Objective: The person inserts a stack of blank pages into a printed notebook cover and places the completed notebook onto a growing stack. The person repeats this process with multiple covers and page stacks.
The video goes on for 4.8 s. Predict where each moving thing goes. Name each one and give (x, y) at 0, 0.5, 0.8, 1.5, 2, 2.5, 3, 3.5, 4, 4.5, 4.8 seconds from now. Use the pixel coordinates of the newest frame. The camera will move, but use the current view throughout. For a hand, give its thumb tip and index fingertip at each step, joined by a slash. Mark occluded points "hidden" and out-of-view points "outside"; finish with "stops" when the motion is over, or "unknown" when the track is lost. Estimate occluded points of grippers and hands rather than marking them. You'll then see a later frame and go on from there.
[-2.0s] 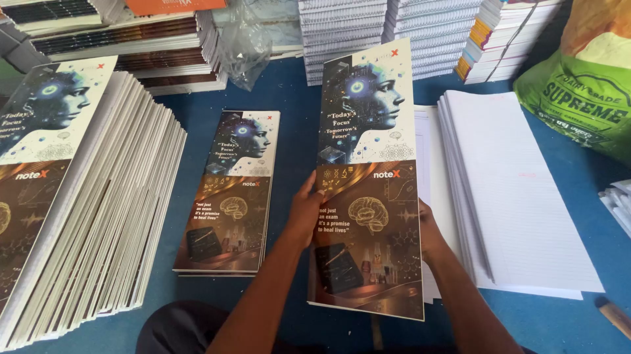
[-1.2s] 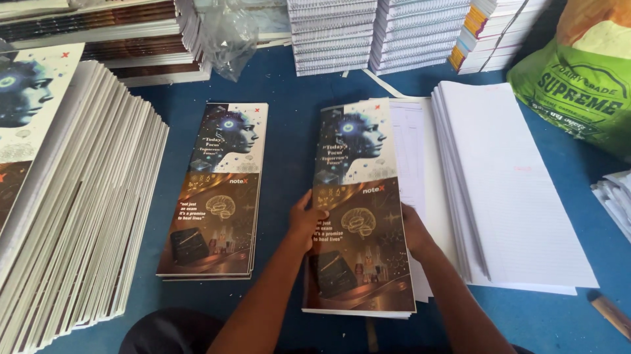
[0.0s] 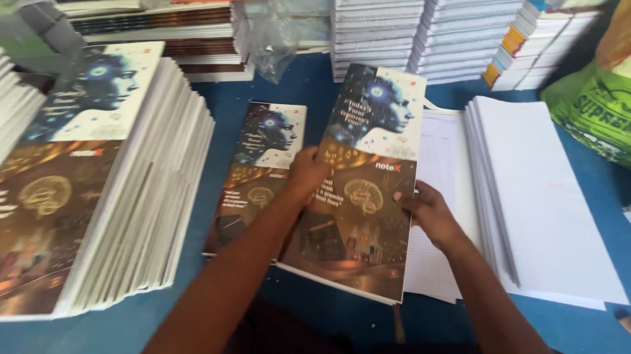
notebook with printed noteX cover: (363, 172) (199, 113) (72, 130) (15, 170) (21, 174) (38, 175) (137, 94) stops
folded white index sheet: (436, 182) (436, 182) (436, 182) (436, 182) (436, 182) (436, 182) (436, 182) (436, 182) (420, 195) stops
left hand: (329, 170)/(327, 153) (179, 115)/(180, 100) (59, 129)/(60, 108) (10, 178)/(10, 162) (18, 190)/(16, 156) (44, 168)/(20, 145) (233, 143)/(240, 127) (378, 237)/(384, 220) (401, 271)/(403, 243) stops
right hand: (398, 196)/(395, 188) (265, 146)/(260, 133) (160, 159)/(164, 137) (95, 194)/(103, 182) (100, 202)/(123, 175) (177, 205)/(203, 172) (382, 228)/(402, 207) (423, 269)/(466, 255) (424, 275)/(465, 254) (445, 239)/(449, 243) (435, 251)/(437, 254)

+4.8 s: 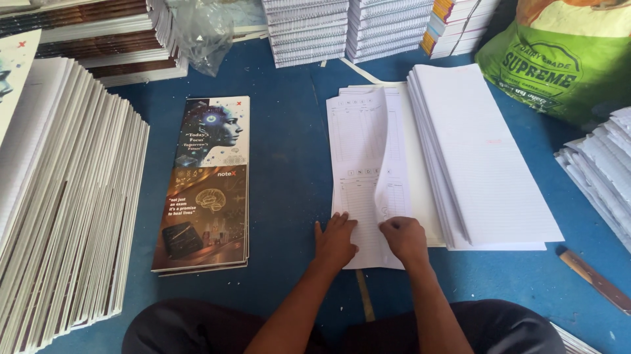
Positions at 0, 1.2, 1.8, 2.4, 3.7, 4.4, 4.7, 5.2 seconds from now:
folded white index sheet: (365, 175) (330, 177) (316, 178) (320, 179) (327, 181) stops
folded bundle of blank ruled pages: (476, 149) (476, 149) (476, 149) (476, 149) (471, 151) (451, 149) (441, 153) (431, 162)
left hand: (356, 249)/(355, 222) (272, 185)/(271, 187) (243, 220)/(239, 221) (249, 223)/(241, 218) (308, 223)/(306, 209) (434, 204)/(436, 206) (432, 208)/(428, 201) (400, 208)/(399, 201)
right hand: (382, 223)/(385, 226) (388, 214)/(399, 229) (391, 217)/(401, 224) (396, 226)/(415, 221) (442, 206)/(458, 193) (440, 194)/(448, 192) (462, 189)/(480, 185) (470, 184)/(474, 195)

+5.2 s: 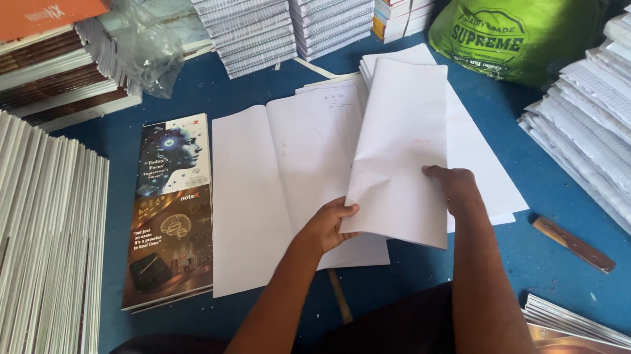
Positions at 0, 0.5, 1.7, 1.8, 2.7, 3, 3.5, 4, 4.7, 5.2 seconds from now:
folded white index sheet: (286, 187) (286, 187) (276, 190) (273, 191) (324, 149) (331, 154) (316, 151) (310, 146) (310, 146) (306, 150)
folded bundle of blank ruled pages: (402, 149) (400, 154) (355, 152) (354, 153) hidden hidden hidden hidden hidden hidden
left hand: (360, 205)/(361, 198) (355, 215)/(355, 210) (225, 231)/(217, 219) (226, 223)/(222, 210) (377, 205)/(366, 199) (293, 135)/(276, 118) (274, 145)/(268, 128) (269, 143)/(261, 125) (266, 135)/(265, 125) (274, 140)/(279, 143)
right hand: (427, 169)/(436, 180) (421, 170)/(428, 165) (379, 174)/(381, 160) (375, 173)/(376, 156) (363, 172)/(359, 156) (363, 170)/(363, 155) (352, 162)/(346, 158) (352, 164)/(345, 165) (347, 170)/(344, 164) (343, 173)/(337, 171)

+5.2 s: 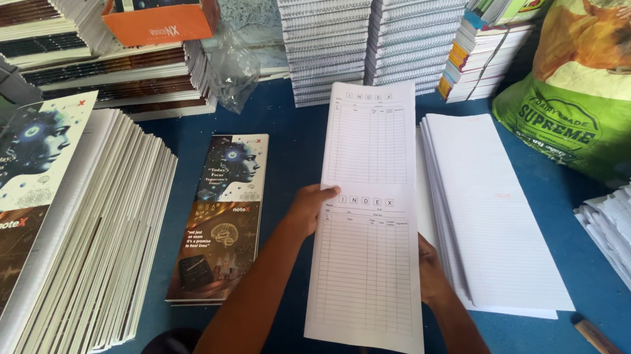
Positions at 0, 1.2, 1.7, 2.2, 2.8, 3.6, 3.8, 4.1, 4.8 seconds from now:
folded white index sheet: (368, 206) (372, 205) (375, 211) (369, 233) (370, 235) (369, 235) (369, 233) (379, 233) (422, 220)
printed noteX notebook cover: (226, 210) (226, 210) (226, 210) (226, 210) (226, 210) (234, 218) (241, 211) (283, 205) (322, 217)
left hand: (338, 189)/(340, 189) (349, 192)/(349, 190) (343, 203)/(348, 207) (341, 253)/(340, 247) (312, 237)/(307, 241) (272, 255)/(263, 254) (271, 241)/(264, 247) (300, 239)/(295, 245) (344, 250)/(345, 252)
right hand: (399, 236)/(389, 229) (422, 225)/(397, 230) (391, 236)/(399, 231) (385, 249)/(389, 250) (389, 251)/(395, 244) (387, 253)/(394, 245) (387, 252)/(394, 243) (399, 249)/(404, 240) (441, 242)/(446, 230)

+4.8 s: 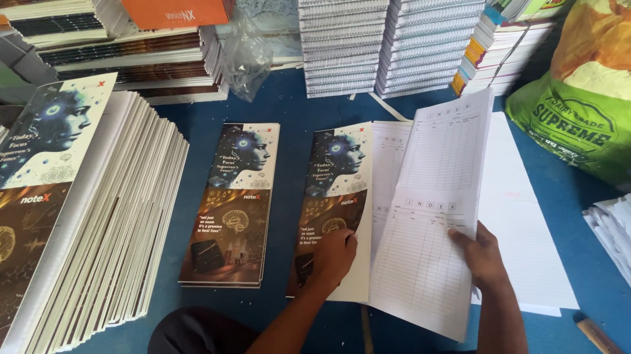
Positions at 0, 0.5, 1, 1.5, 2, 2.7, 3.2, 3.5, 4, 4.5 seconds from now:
folded white index sheet: (434, 209) (426, 211) (423, 208) (415, 221) (421, 95) hidden hidden hidden hidden hidden
printed noteX notebook cover: (333, 204) (342, 199) (340, 197) (369, 197) (389, 202) (381, 196) stops
left hand: (356, 235)/(356, 237) (362, 236)/(358, 244) (362, 234)/(358, 241) (394, 247)/(390, 252) (368, 204)/(362, 187) (336, 191)/(334, 177) (335, 190)/(335, 175) (338, 191)/(337, 178) (348, 205)/(337, 178) (351, 204)/(341, 179)
right hand: (453, 231)/(458, 221) (447, 230)/(452, 220) (443, 228)/(449, 220) (407, 229)/(408, 221) (420, 223)/(416, 212) (413, 227)/(410, 214) (415, 228)/(410, 219) (417, 239)/(429, 229) (412, 251)/(423, 234) (419, 218)/(418, 207)

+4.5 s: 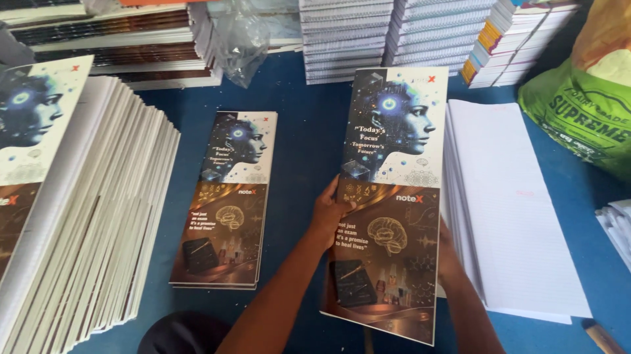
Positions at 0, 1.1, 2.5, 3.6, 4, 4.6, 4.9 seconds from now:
printed noteX notebook cover: (388, 195) (373, 215) outside (21, 203) (26, 198) (15, 183) (15, 183)
left hand: (354, 204)/(343, 176) (338, 227)/(339, 205) outside outside outside (252, 186)/(257, 173) (352, 251)/(356, 240)
right hand: (427, 220)/(425, 207) (398, 239)/(397, 234) (8, 220)/(24, 202) (7, 239)/(47, 223) (149, 222)/(178, 184) (409, 261)/(425, 241) (406, 290)/(435, 279)

